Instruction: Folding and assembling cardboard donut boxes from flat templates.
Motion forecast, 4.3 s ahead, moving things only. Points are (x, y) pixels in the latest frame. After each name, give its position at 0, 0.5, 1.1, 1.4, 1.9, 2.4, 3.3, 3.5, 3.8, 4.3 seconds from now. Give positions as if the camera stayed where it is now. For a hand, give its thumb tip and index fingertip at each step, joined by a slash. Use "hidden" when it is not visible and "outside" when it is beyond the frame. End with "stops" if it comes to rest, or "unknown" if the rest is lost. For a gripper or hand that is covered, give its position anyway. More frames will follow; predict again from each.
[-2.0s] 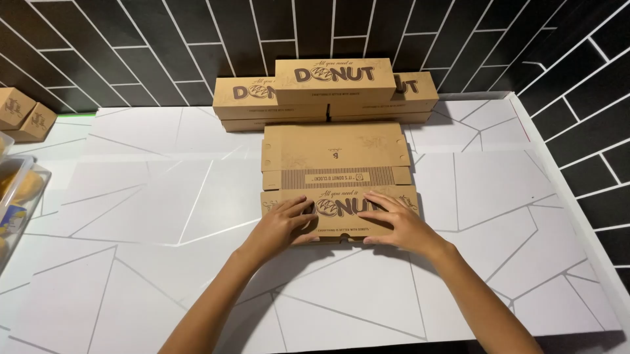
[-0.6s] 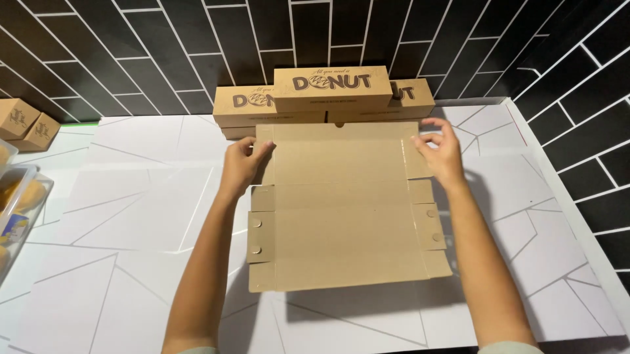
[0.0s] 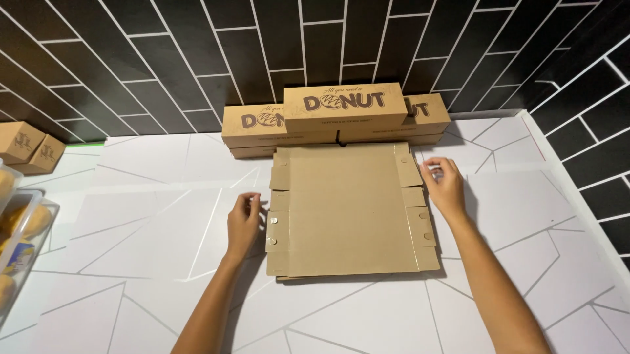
brown cardboard donut box template: (348, 207) (348, 208) (345, 208) (346, 202) (347, 200) (345, 198) (343, 196) (343, 197) (343, 198) (339, 194)
left hand: (258, 195)/(261, 197) (274, 264)/(265, 244) (288, 263)/(265, 247) (291, 252)/(282, 244) (286, 251)/(292, 235) (283, 246)/(289, 231) (286, 246)/(284, 225) (290, 252)/(288, 228) (331, 254)/(341, 235) (404, 239)/(402, 234)
right hand: (422, 167)/(427, 165) (422, 257)/(433, 257) (407, 261)/(413, 248) (409, 234)/(410, 233) (407, 235)/(409, 224) (415, 232)/(413, 226) (413, 232)/(409, 220) (417, 229)/(410, 219) (416, 229)/(409, 218) (434, 215)/(432, 219)

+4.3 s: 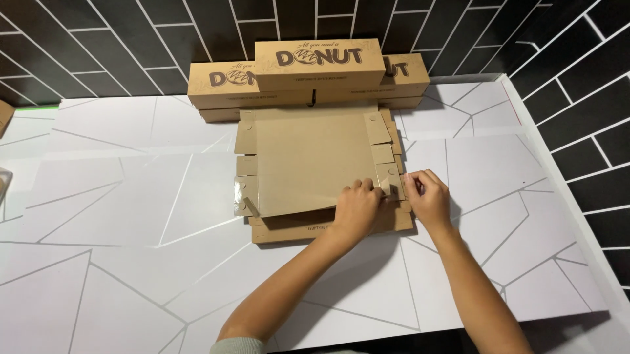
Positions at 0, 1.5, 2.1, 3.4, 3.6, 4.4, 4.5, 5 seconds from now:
left hand: (379, 201)/(377, 196) (385, 204)/(384, 189) (386, 203)/(383, 187) (390, 207)/(390, 200) (360, 200)/(362, 187) (236, 190)/(233, 184) (242, 193)/(236, 190) (255, 198)/(248, 200)
right hand: (408, 176)/(407, 180) (394, 182)/(393, 192) (397, 181)/(392, 187) (397, 185)/(389, 188) (394, 188)/(389, 188) (267, 214)/(256, 203) (271, 213)/(262, 199) (280, 214)/(268, 199)

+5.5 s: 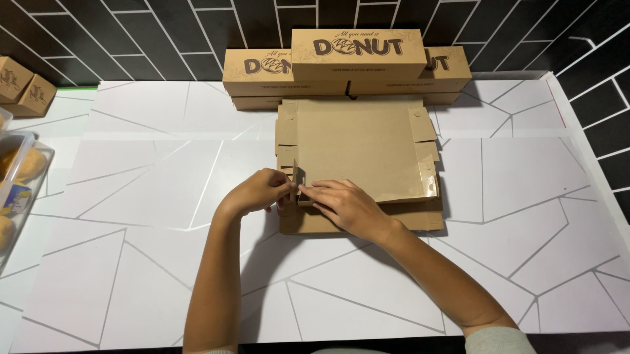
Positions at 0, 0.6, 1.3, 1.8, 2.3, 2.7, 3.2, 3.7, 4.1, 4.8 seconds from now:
left hand: (293, 187)/(290, 198) (295, 189)/(290, 195) (295, 187)/(290, 192) (301, 188)/(293, 177) (278, 152)/(269, 159) (291, 139)/(301, 152) (292, 155)/(290, 154) (294, 147)/(276, 142) (298, 155)/(286, 150) (293, 140)/(286, 140)
right hand: (316, 205)/(302, 191) (320, 205)/(301, 189) (316, 205)/(301, 191) (383, 168)/(379, 157) (440, 150)/(441, 155) (438, 138)/(429, 147) (404, 145)/(406, 151) (404, 144)/(425, 137) (412, 141)/(417, 134) (425, 124)/(423, 116)

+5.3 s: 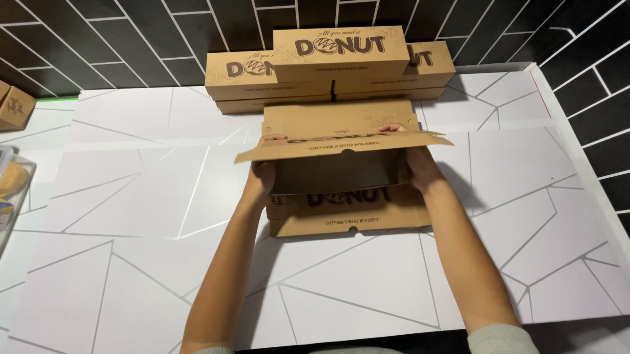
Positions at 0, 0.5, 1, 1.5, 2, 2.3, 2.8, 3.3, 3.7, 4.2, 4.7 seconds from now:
brown cardboard donut box template: (341, 162) (340, 158) (331, 139) (332, 139) (331, 138) (330, 137) (331, 142) (329, 140) (322, 138) (317, 139) (315, 139)
left hand: (270, 139)/(282, 132) (294, 134)/(287, 141) (265, 141)/(271, 152) (271, 132)/(278, 137) (264, 141)/(272, 145) (262, 150)/(267, 145) (266, 154)/(264, 141) (261, 147)/(260, 144) (238, 144)/(205, 131) (385, 153)/(379, 147) (379, 154)/(375, 151)
right hand: (397, 131)/(384, 129) (391, 135)/(395, 143) (398, 128)/(395, 133) (391, 134)/(391, 136) (396, 130)/(395, 135) (391, 133)/(391, 135) (391, 141)/(395, 135) (391, 127)/(392, 130) (384, 140)/(389, 141) (374, 145)/(378, 144) (382, 145)/(386, 143)

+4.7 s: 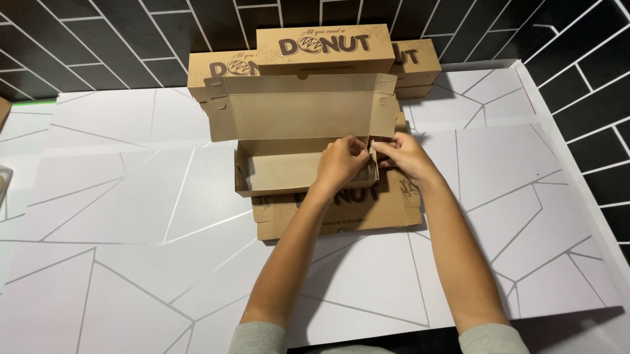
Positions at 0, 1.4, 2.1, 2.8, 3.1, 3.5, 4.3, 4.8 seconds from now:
brown cardboard donut box template: (303, 139) (304, 141) (323, 135) (332, 138) stops
left hand: (368, 153)/(364, 150) (371, 157)/(366, 155) (292, 141)/(290, 146) (265, 150)/(260, 151) (266, 156)/(261, 155) (265, 164)/(256, 158) (259, 155)/(260, 162) (260, 157)/(260, 159)
right hand: (370, 144)/(375, 141) (374, 144)/(375, 143) (384, 149)/(389, 131) (297, 167)/(290, 155) (277, 162)/(262, 144) (284, 166)/(265, 148) stops

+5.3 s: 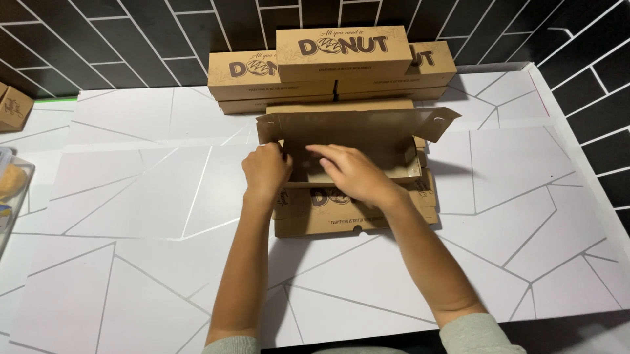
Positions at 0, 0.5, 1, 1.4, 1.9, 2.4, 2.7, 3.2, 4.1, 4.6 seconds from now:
brown cardboard donut box template: (350, 147) (346, 147) (283, 167) (283, 156) stops
left hand: (283, 157)/(277, 155) (285, 155)/(271, 153) (361, 151)/(347, 165) (352, 148)/(345, 145) (357, 152)/(351, 150) (357, 150)/(354, 148) stops
right hand: (323, 160)/(308, 149) (429, 135)/(432, 116) (353, 154)/(352, 146) (365, 143)/(368, 135) (364, 142)/(364, 138) (365, 142)/(365, 137) (364, 142)/(365, 137) (363, 142)/(363, 137) (364, 142)/(365, 137) (368, 145)/(365, 139)

